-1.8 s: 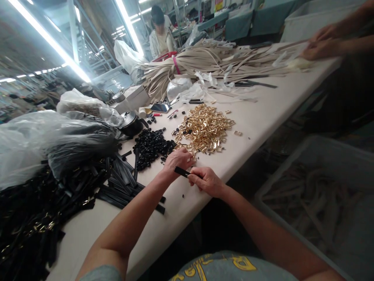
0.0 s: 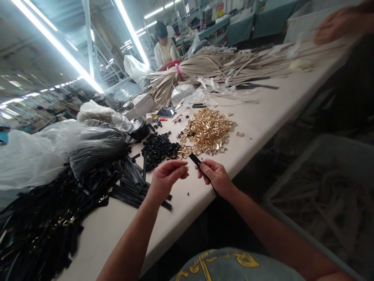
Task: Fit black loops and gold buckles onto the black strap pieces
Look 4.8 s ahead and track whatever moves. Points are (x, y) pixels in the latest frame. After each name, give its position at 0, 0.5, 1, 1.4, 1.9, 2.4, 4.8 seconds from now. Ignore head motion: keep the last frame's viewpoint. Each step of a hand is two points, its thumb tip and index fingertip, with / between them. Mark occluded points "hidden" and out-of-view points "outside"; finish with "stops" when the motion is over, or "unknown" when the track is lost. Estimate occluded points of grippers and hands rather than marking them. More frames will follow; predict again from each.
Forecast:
black strap piece: (202, 168) (190, 180) (187, 177) (183, 179) (182, 181) (182, 183) (183, 184)
gold buckle: (185, 169) (181, 173) (185, 177) (184, 181) stops
left hand: (185, 168)/(186, 163) (182, 168)/(183, 166) (184, 176)/(186, 169) (181, 179)/(183, 173) (182, 183)/(180, 181) (186, 188)/(183, 184) (184, 183)/(183, 181)
right hand: (198, 165)/(196, 171) (191, 181)/(191, 188) (188, 181)/(187, 186) (187, 184)/(187, 191) (184, 187)/(190, 194) (183, 189)/(187, 197) (186, 183)/(188, 185)

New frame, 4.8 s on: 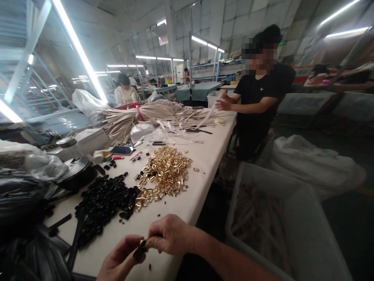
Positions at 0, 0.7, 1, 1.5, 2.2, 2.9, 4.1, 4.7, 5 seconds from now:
black strap piece: (141, 249) (140, 219) (139, 220) (136, 209) (144, 201) (138, 205) (128, 211) (128, 218) (133, 233)
gold buckle: (142, 246) (134, 235) (139, 231) (137, 226) hidden hidden hidden hidden hidden
small black loop: hidden hidden hidden hidden hidden (125, 212) (134, 225) (134, 227) (138, 242)
left hand: (143, 246)/(142, 242) (136, 236)/(134, 240) (139, 235)/(140, 234) (141, 235)/(142, 234) (121, 224)/(123, 221) (125, 215)/(123, 215) (133, 228)/(131, 229) (136, 234)/(132, 228) (139, 247)/(137, 245)
right hand: (147, 246)/(149, 246) (142, 222)/(146, 222) (135, 238)/(135, 233) (134, 234)/(129, 228) (148, 214)/(147, 221) (144, 218)/(145, 225) (140, 226)/(144, 233) (141, 231)/(145, 238) (144, 244)/(146, 247)

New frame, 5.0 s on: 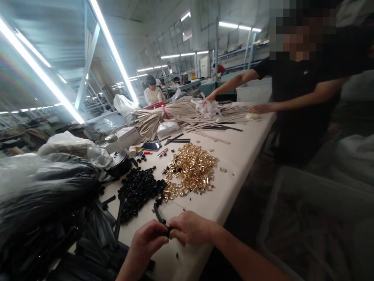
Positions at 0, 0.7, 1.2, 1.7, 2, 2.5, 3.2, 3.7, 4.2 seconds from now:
black strap piece: (162, 222) (162, 213) (162, 208) (164, 205) (164, 208) (164, 207) (160, 205) (159, 209) (155, 214)
small black loop: (167, 232) (167, 225) (170, 221) (170, 221) (170, 222) (172, 221) (168, 216) (167, 216) (166, 219)
left hand: (168, 237)/(166, 234) (166, 229)/(165, 225) (168, 226)/(166, 222) (167, 225)/(169, 220) (169, 224)/(168, 223) (170, 225)/(170, 223) (167, 220)/(165, 221) (168, 220)/(166, 218) (161, 217)/(161, 216)
right hand: (172, 235)/(174, 238) (171, 232)/(174, 237) (174, 227)/(169, 229) (174, 224)/(165, 221) (174, 226)/(164, 220) (173, 228)/(164, 222) (170, 221)/(171, 230) stops

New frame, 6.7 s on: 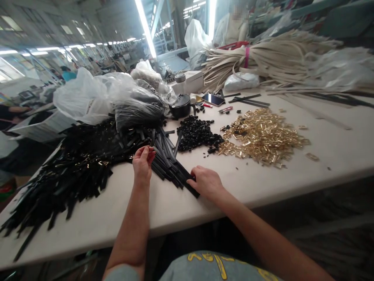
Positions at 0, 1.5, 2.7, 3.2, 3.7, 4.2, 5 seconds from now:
black strap piece: (188, 180) (215, 172) (227, 183) (223, 182) (223, 178) (228, 177) (247, 177)
left hand: (148, 147)/(147, 147) (206, 168)/(205, 161) (216, 181)/(221, 176) (215, 181)/(220, 180) (194, 162)/(196, 165) (215, 171)/(215, 177) (227, 160)/(224, 162)
right hand: (188, 179)/(192, 178) (218, 176)/(215, 168) (224, 180)/(224, 183) (220, 181)/(221, 184) (224, 179)/(223, 180) (227, 180)/(225, 176) (244, 175)/(242, 176)

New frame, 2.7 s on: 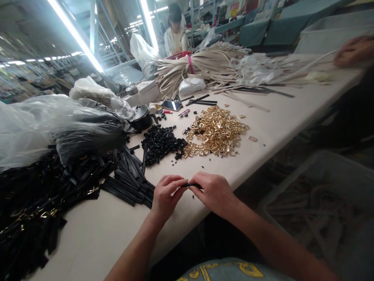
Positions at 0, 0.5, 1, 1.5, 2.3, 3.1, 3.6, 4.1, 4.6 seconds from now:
black strap piece: (194, 185) (191, 185) (189, 181) (193, 180) (211, 172) (211, 171) (210, 170) (205, 174) (197, 176)
small black loop: hidden hidden hidden hidden hidden hidden (167, 162) (179, 170) (184, 172)
left hand: (184, 187)/(187, 180) (183, 187)/(187, 185) (157, 176)/(161, 178) (180, 178)/(183, 183) (191, 162)/(190, 164) (182, 153)/(181, 153) (163, 160)/(165, 161) (176, 164)/(176, 167) (182, 170)/(183, 167)
right hand: (191, 184)/(192, 186) (189, 186)/(190, 187) (191, 182)/(190, 184) (193, 183)/(190, 179) (208, 172)/(207, 172) (208, 172)/(207, 172) (207, 171)/(207, 171) (185, 170)/(186, 173) (192, 172)/(192, 174)

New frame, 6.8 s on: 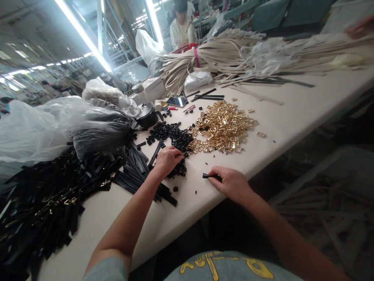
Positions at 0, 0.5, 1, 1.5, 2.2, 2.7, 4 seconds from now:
black strap piece: (213, 176) (213, 175) (198, 190) (191, 219) (201, 234) (209, 220) (224, 181)
small black loop: hidden (174, 150) (176, 197) (183, 219) (197, 234) hidden hidden
left hand: (182, 157)/(182, 157) (173, 153)/(172, 151) (173, 200)/(173, 201) (181, 223)/(177, 215) (195, 235)/(194, 234) (181, 189)/(181, 188) (208, 169)/(205, 160)
right hand: (211, 178)/(210, 179) (211, 177)/(210, 178) (194, 193)/(193, 192) (191, 222)/(191, 223) (202, 238)/(210, 243) (213, 227)/(216, 236) (226, 186)/(221, 189)

